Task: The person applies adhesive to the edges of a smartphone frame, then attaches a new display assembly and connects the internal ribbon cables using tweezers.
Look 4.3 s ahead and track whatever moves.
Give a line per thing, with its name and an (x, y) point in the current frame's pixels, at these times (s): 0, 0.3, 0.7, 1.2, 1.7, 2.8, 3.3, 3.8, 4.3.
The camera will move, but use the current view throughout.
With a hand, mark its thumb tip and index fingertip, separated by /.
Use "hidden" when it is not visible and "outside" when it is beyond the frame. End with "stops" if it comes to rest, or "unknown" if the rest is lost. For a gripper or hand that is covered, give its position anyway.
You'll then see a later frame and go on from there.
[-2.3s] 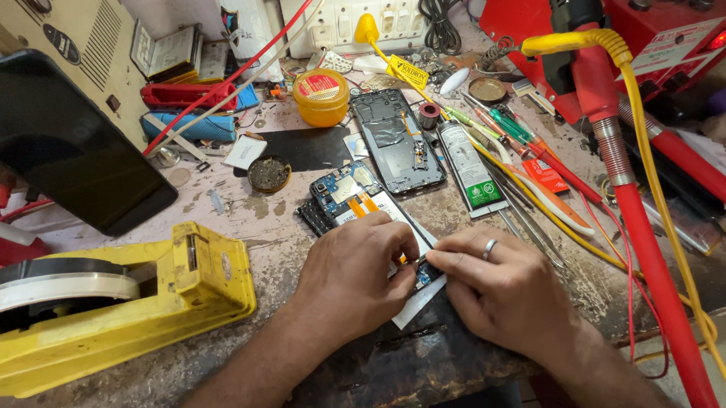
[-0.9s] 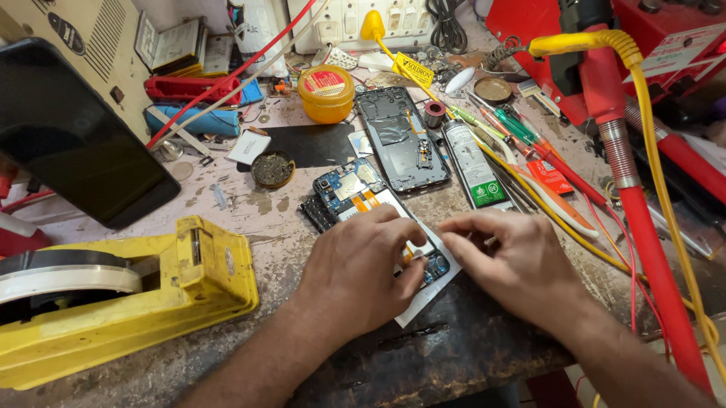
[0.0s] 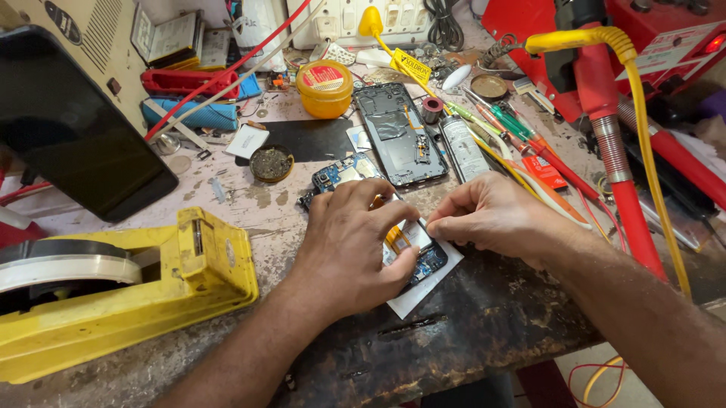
right hand: (430, 229)/(430, 236) (431, 230)/(431, 236) (431, 228)/(432, 229) (437, 237)/(434, 239) (435, 237)/(432, 239) (427, 244)/(431, 233) (431, 245)/(436, 241) (437, 244)/(437, 237) (446, 267)/(431, 247)

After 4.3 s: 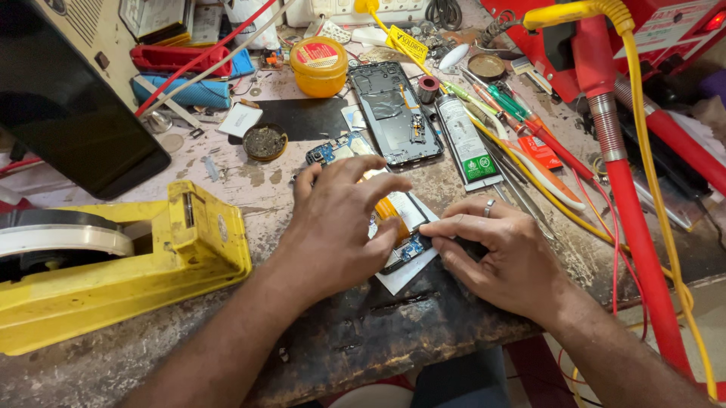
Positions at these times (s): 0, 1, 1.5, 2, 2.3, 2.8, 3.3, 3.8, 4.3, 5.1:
left hand: (398, 228)/(405, 187) (389, 262)/(406, 236) (416, 283)/(406, 244) (418, 289)/(407, 240) (422, 294)/(409, 242) (424, 291)/(411, 240) (423, 294)/(409, 242) stops

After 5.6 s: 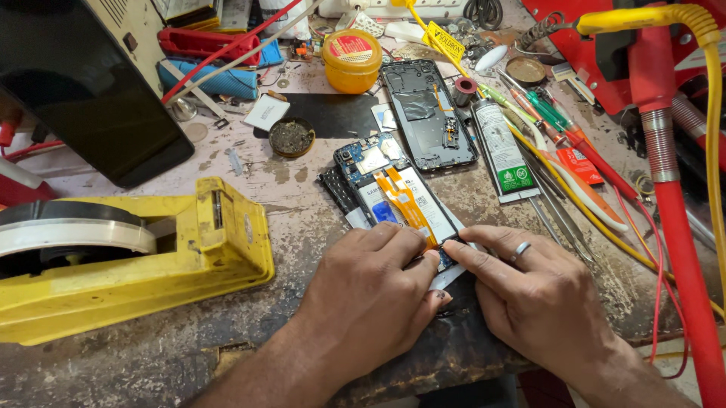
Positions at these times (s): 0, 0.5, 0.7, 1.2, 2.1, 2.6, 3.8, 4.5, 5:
long metal tweezers: (560, 213) (560, 213) (560, 213) (560, 213) (560, 213) (560, 213) (560, 213) (560, 213) (616, 197)
left hand: (441, 304)/(431, 264) (434, 299)/(428, 264) (433, 297)/(429, 263) (436, 295)/(432, 263) (435, 293)/(434, 258) (428, 292)/(429, 262) (443, 296)/(438, 255) (443, 303)/(429, 248) (448, 305)/(436, 253)
right hand: (474, 271)/(451, 243) (487, 267)/(452, 242) (488, 267)/(456, 244) (476, 268)/(456, 243) (464, 283)/(453, 250) (465, 272)/(449, 248) (480, 250)/(470, 233) (556, 231)/(567, 210) (599, 235)/(601, 191)

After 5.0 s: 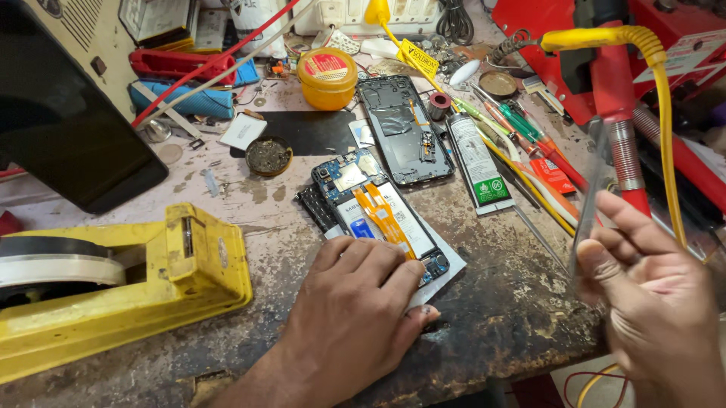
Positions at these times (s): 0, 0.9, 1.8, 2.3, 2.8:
long metal tweezers: (588, 207) (546, 240) (538, 238) (535, 235) (538, 241)
right hand: (576, 242)/(576, 199) (492, 261)/(491, 250) (489, 258)/(490, 246) (495, 252)/(490, 236) (494, 257)/(489, 243)

